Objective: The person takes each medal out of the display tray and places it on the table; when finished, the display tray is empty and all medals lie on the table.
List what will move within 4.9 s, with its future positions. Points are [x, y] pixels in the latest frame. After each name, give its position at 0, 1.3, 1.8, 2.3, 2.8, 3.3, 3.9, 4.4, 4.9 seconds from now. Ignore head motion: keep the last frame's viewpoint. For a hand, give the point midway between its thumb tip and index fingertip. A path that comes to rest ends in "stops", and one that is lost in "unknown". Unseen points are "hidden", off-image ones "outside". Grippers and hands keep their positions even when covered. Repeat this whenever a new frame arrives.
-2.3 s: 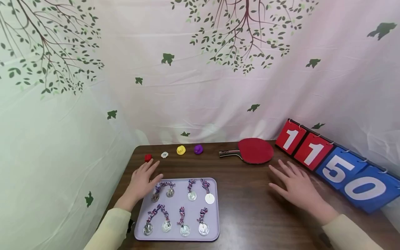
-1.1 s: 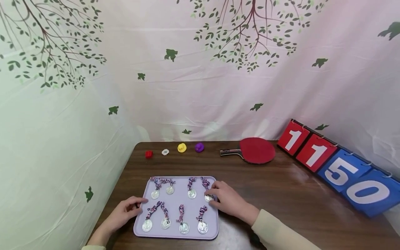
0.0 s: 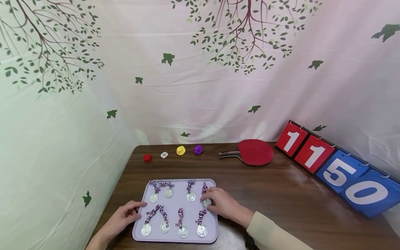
silver medal with striped ribbon: [207, 202] [233, 186] stops
silver medal with striped ribbon: [191, 197] [191, 197] [191, 197] [191, 197] [189, 196] [190, 197] [191, 196] [193, 196] [206, 192]
right hand: [206, 207] [234, 188] [232, 189] [199, 197] [189, 201] [190, 202] [190, 202] [192, 200] [206, 195]

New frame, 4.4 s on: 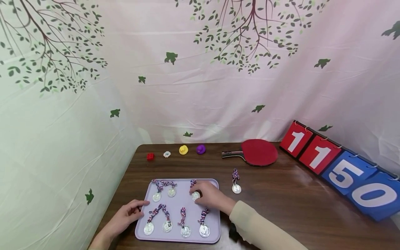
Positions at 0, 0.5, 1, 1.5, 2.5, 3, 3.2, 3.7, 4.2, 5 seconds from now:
silver medal with striped ribbon: [196, 196] [209, 192] [248, 186] [252, 187] stops
silver medal with striped ribbon: [204, 231] [204, 231] [204, 231] [204, 231] [203, 232] [205, 232] [208, 231] [209, 230] [210, 227] [260, 184]
right hand: [195, 200] [209, 195] [248, 188] [252, 190] [204, 236] [205, 239] [204, 238] [206, 237] [208, 234] [260, 188]

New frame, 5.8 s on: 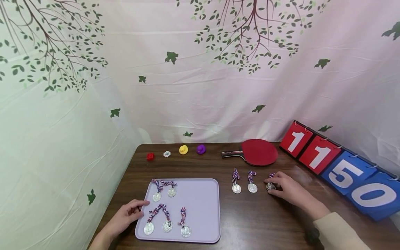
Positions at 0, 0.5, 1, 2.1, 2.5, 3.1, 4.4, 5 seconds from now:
silver medal with striped ribbon: [186, 231] [186, 231] [186, 231] [185, 231] [184, 231] [187, 231] [245, 194] [290, 188]
right hand: [271, 189] [243, 193] [202, 225] [184, 238] [184, 237] [186, 236] [248, 197] [291, 189]

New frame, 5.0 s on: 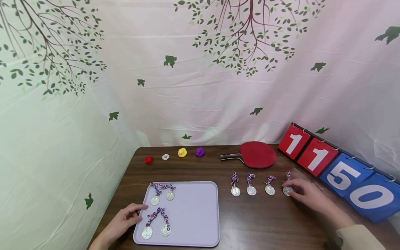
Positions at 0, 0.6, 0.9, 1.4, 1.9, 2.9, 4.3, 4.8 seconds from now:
silver medal with striped ribbon: [170, 196] [170, 196] [170, 196] [170, 196] [170, 196] [170, 196] [199, 203] [230, 215]
right hand: [289, 191] [290, 193] [281, 189] [234, 196] [188, 202] [171, 198] [201, 206] [232, 217]

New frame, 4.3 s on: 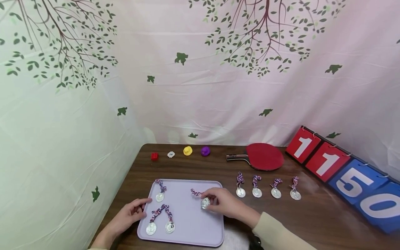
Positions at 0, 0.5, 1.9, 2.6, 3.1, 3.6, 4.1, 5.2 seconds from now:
silver medal with striped ribbon: [205, 203] [236, 216] [240, 220] stops
silver medal with striped ribbon: [170, 227] [170, 227] [170, 227] [169, 227] [172, 228] [176, 226] [204, 220] [259, 220]
right hand: [206, 206] [238, 218] [193, 222] [170, 231] [173, 231] [178, 228] [207, 222] [261, 222]

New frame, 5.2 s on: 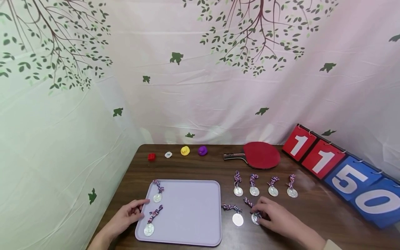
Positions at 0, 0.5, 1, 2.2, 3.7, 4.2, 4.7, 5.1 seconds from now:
silver medal with striped ribbon: [149, 229] [149, 229] [149, 229] [148, 229] [157, 227] [176, 221] [227, 207] [267, 210]
right hand: [258, 220] [233, 211] [187, 219] [147, 232] [158, 230] [179, 221] [231, 207] [271, 209]

